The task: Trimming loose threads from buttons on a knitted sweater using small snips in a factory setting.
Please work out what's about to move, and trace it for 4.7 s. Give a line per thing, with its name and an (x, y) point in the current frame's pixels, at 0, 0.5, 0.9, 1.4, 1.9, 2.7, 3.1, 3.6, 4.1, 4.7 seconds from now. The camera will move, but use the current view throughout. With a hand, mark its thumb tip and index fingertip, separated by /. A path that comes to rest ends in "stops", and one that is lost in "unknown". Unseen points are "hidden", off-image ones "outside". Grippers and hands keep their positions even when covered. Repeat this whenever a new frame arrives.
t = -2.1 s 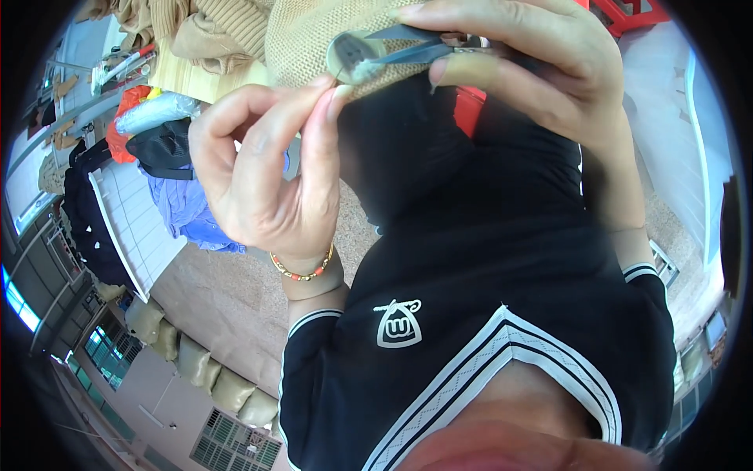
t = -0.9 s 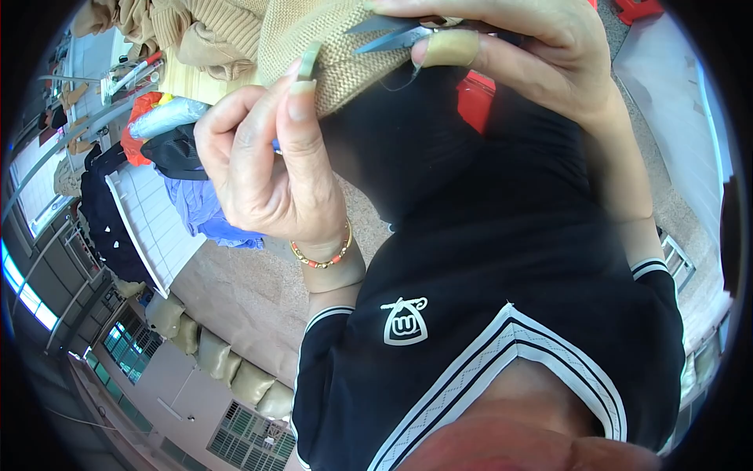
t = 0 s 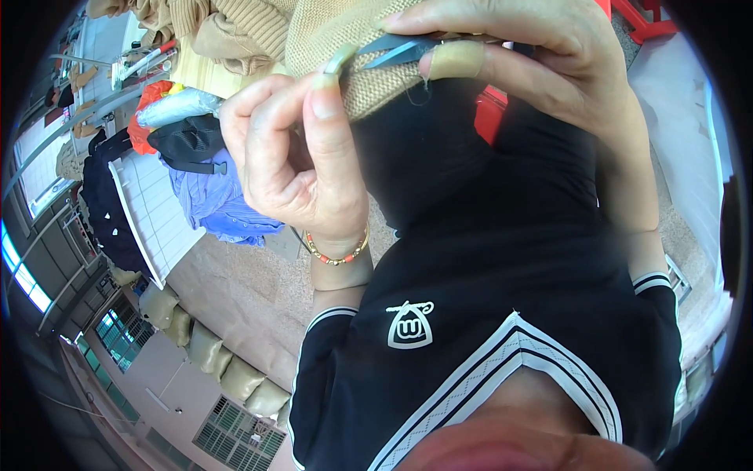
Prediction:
small metal thread snips: (431, 45) (433, 39) (419, 42) (417, 43) (433, 39) (493, 36) (515, 37) (477, 48) (429, 55) (411, 59)
tan knitted cardigan: (347, 35) (347, 42) (338, 35) (342, 39) (346, 37) (387, 58) (368, 63) (384, 56) (352, 60) (340, 57)
left hand: (319, 87)/(321, 82) (305, 89)/(317, 87) (324, 83)/(319, 78) (309, 83)/(321, 82) (308, 87)/(320, 86) (318, 108)/(318, 114) (263, 182)/(263, 171) (362, 105)/(335, 75) (319, 102)/(316, 91) (326, 99)/(318, 91)
right hand: (449, 73)/(405, 17) (450, 69)/(416, 13) (444, 68)/(412, 20) (451, 64)/(409, 13) (425, 74)/(384, 25) (487, 40)/outside (518, 58)/outside (477, 82)/(446, 24) (448, 75)/(410, 28) (445, 76)/(396, 33)

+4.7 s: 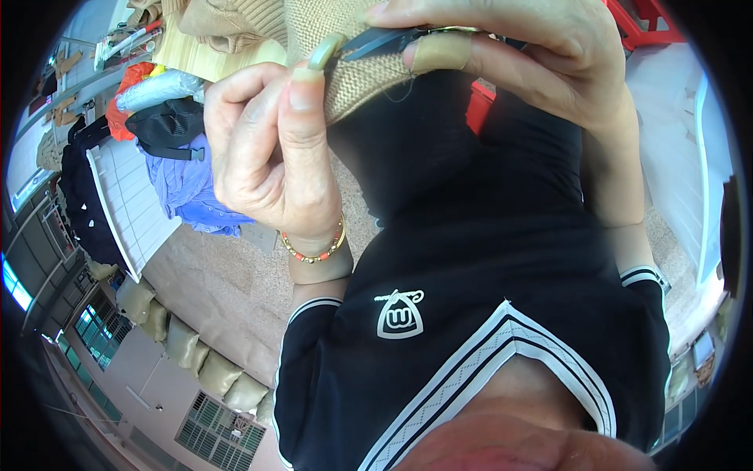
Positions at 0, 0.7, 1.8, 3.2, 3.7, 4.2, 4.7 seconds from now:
small metal thread snips: (418, 34) (483, 20) (473, 30) (407, 39) (410, 36) stops
tan knitted cardigan: (335, 29) (371, 47) (377, 34) (314, 30) (306, 36) stops
left hand: (315, 73)/(307, 64) (293, 107)/(294, 98) (348, 77)/(324, 56) (306, 82)/(297, 80) (311, 82)/(295, 75) stops
right hand: (453, 56)/(404, 5) (490, 60)/outside (483, 57)/outside (442, 55)/(395, 11) (461, 54)/outside (458, 51)/(391, 4) (450, 55)/(394, 4)

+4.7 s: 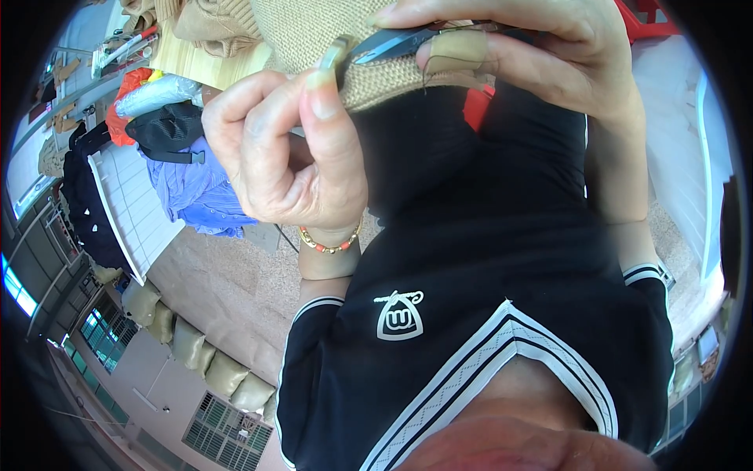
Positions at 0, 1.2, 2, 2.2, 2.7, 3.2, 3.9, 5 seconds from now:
small metal thread snips: (433, 32) (491, 23) (467, 11) (440, 12) (427, 28) (427, 39) (431, 37) (532, 4)
tan knitted cardigan: (329, 29) (362, 58) (353, 25) (338, 25) (322, 27) (323, 33) (324, 28) (351, 17)
left hand: (332, 76)/(313, 66) (261, 126)/(272, 118) (358, 83)/(330, 60) (333, 78)/(320, 66) (315, 86)/(311, 79) (323, 87)/(320, 84) (335, 91)/(326, 83) (371, 97)/(340, 59)
right hand: (469, 52)/(415, 2) (500, 41)/outside (470, 32)/outside (464, 33)/outside (459, 45)/(413, 0) (456, 49)/(405, 11) (447, 53)/(394, 15) (545, 34)/outside

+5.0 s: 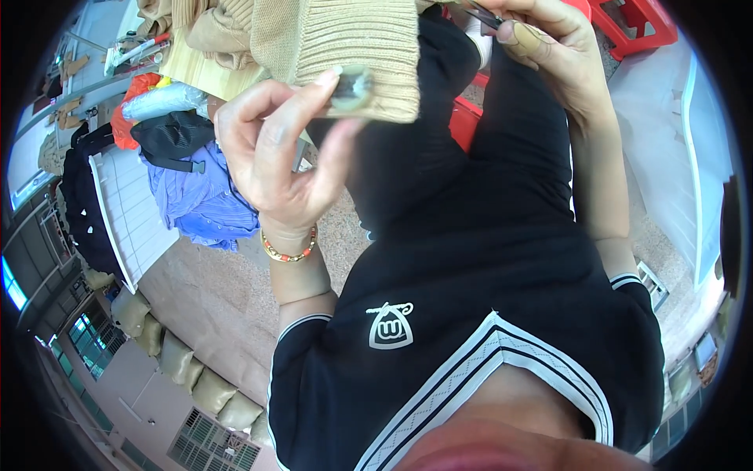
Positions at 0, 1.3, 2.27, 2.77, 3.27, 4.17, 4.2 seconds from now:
small metal thread snips: (488, 19) outside outside outside outside outside outside
tan knitted cardigan: (329, 41) outside outside outside outside (347, 1) (345, 2)
left hand: (346, 111)/(318, 77) outside outside outside outside (321, 27)/(317, 12) (320, 24)/(318, 12)
right hand: (502, 46)/outside outside outside (443, 8)/outside (446, 5)/outside (421, 3)/outside (414, 5)/outside

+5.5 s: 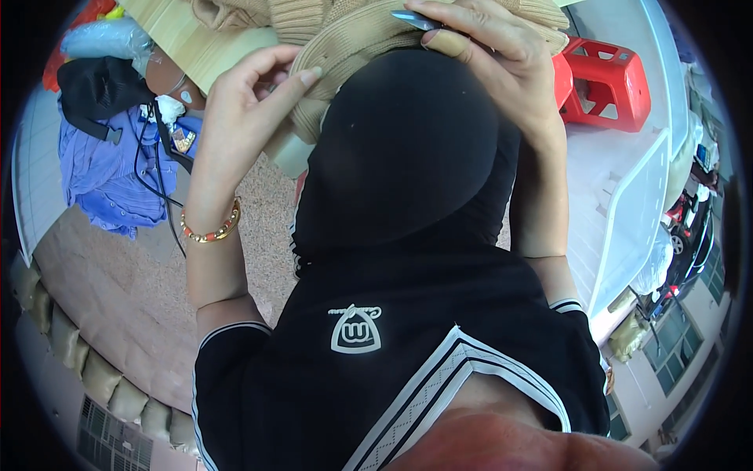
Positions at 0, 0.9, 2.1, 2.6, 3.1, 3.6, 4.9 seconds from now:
small metal thread snips: (433, 24) (559, 117) (535, 132) (534, 142) (532, 146) (531, 148) (527, 77)
tan knitted cardigan: (347, 29) outside outside (612, 76) hidden hidden hidden
left hand: (315, 75)/(313, 54) outside (492, 53)/outside (628, 26)/(640, 49) unknown
right hand: (424, 34)/outside (554, 108)/(535, 107) (531, 131)/(531, 93) (529, 133)/(526, 108) (530, 137)/(523, 114) (526, 137)/(520, 115) (530, 94)/(495, 41)

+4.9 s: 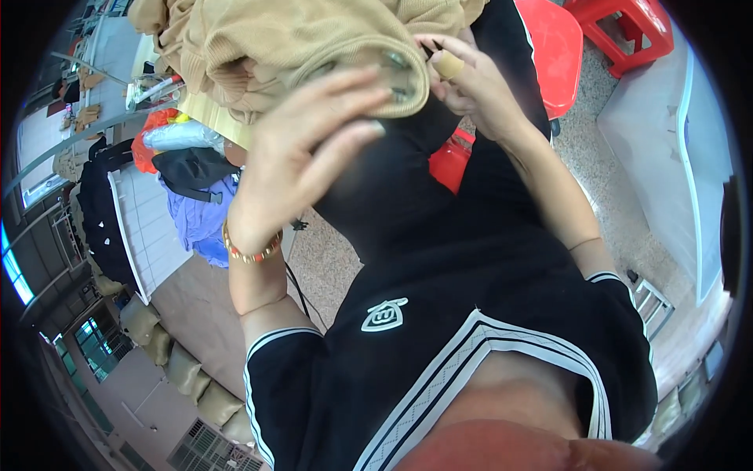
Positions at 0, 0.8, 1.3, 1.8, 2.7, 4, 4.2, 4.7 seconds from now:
small metal thread snips: (438, 52) outside outside (583, 18) (403, 86) (351, 82) (341, 109) (307, 103)
tan knitted cardigan: (318, 41) (330, 40) (404, 64) (410, 104) (426, 137) (397, 143) (390, 149) (397, 145)
left hand: (356, 123)/(366, 87) (262, 56)/(263, 37) (264, 243)/(274, 207) (268, 130)/(294, 116) (313, 160)/(303, 135) (280, 129)/(277, 120) (272, 127)/(267, 116) (266, 109)/(266, 98)
right hand: (433, 66)/(406, 42) outside (665, 148)/(631, 104) (570, 27)/(568, 33) (389, 122)/(350, 70) (328, 123)/(320, 67) (346, 127)/(311, 87) (324, 91)/(299, 82)

